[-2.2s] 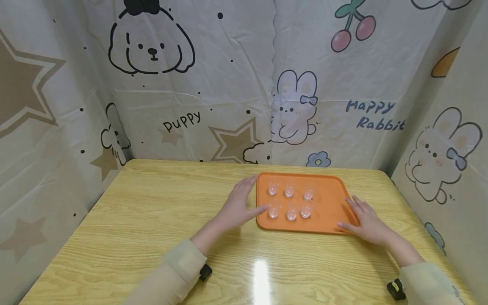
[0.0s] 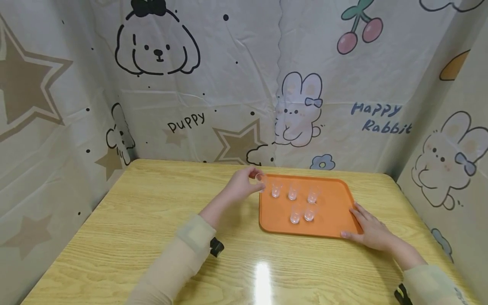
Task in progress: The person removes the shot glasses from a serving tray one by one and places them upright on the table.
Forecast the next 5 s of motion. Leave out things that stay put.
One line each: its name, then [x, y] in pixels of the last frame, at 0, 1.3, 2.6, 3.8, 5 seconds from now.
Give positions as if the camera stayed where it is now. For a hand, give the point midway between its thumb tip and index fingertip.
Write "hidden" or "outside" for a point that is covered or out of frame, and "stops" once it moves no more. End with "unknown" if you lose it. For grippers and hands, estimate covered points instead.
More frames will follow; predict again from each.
clear shot glass: [261, 184] [243, 180] hidden [243, 179] [243, 179]
clear shot glass: [295, 216] [295, 216] [295, 216] [294, 215] [273, 192]
left hand: [263, 180] [245, 175] [266, 182] [297, 211] [277, 188]

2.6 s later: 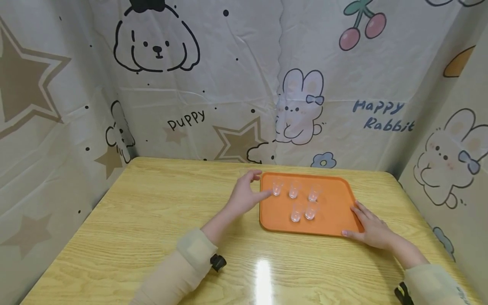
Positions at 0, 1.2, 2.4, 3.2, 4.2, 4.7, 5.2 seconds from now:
clear shot glass: [296, 214] [295, 213] [274, 190] [232, 163] [230, 176] stops
left hand: [267, 180] [298, 210] [277, 186] [234, 161] [231, 171] [232, 167] [242, 169]

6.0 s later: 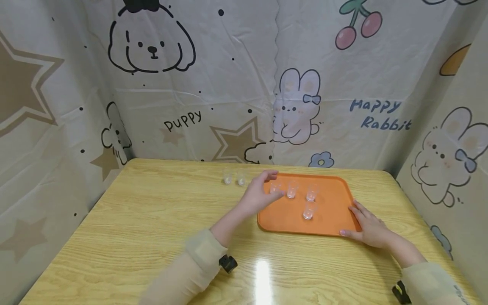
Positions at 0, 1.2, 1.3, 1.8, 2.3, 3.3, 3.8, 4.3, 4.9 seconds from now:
clear shot glass: [308, 212] [309, 211] [309, 211] [307, 213] [296, 205] [246, 162] [211, 155] [206, 167] [210, 177]
left hand: [280, 181] [310, 207] [308, 208] [308, 208] [298, 199] [248, 160] [214, 150] [208, 163] [211, 171]

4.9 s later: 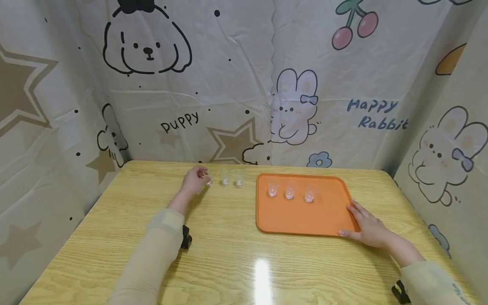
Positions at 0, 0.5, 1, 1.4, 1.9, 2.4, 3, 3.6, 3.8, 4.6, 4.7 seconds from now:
clear shot glass: [272, 190] [272, 190] [272, 190] [272, 190] [272, 190] [272, 190] [272, 190] [272, 189] [272, 188] [252, 184] [248, 186]
left hand: [209, 173] [207, 169] [210, 164] [225, 163] [250, 167] [264, 176] [273, 183] [273, 183] [273, 184] [254, 180] [250, 181]

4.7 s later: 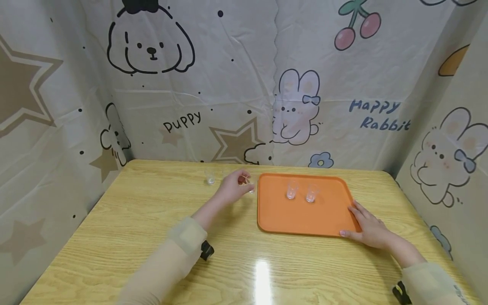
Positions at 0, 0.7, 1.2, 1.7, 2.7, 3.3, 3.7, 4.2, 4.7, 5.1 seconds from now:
clear shot glass: [249, 186] [239, 197] stops
clear shot glass: [291, 192] [291, 192] [291, 192] [291, 192] [291, 192] [291, 192] [291, 192] [290, 192] [284, 185] [270, 180]
left hand: [252, 181] [241, 192] [241, 192] [243, 183] [284, 176] [290, 180] [293, 185] [292, 185] [287, 180] [273, 174]

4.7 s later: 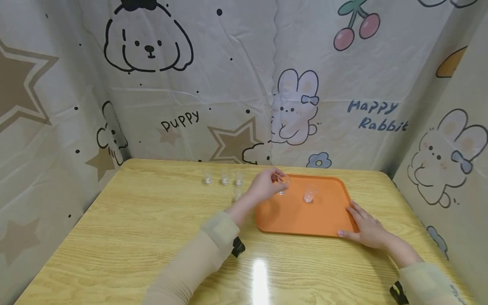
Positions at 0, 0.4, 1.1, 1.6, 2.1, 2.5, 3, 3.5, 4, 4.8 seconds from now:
clear shot glass: [282, 186] [268, 180] [222, 172] [218, 185] [222, 194] stops
left hand: [285, 180] [271, 174] [226, 168] [221, 181] [224, 189] [224, 186] [228, 179] [248, 170] [274, 164] [302, 176]

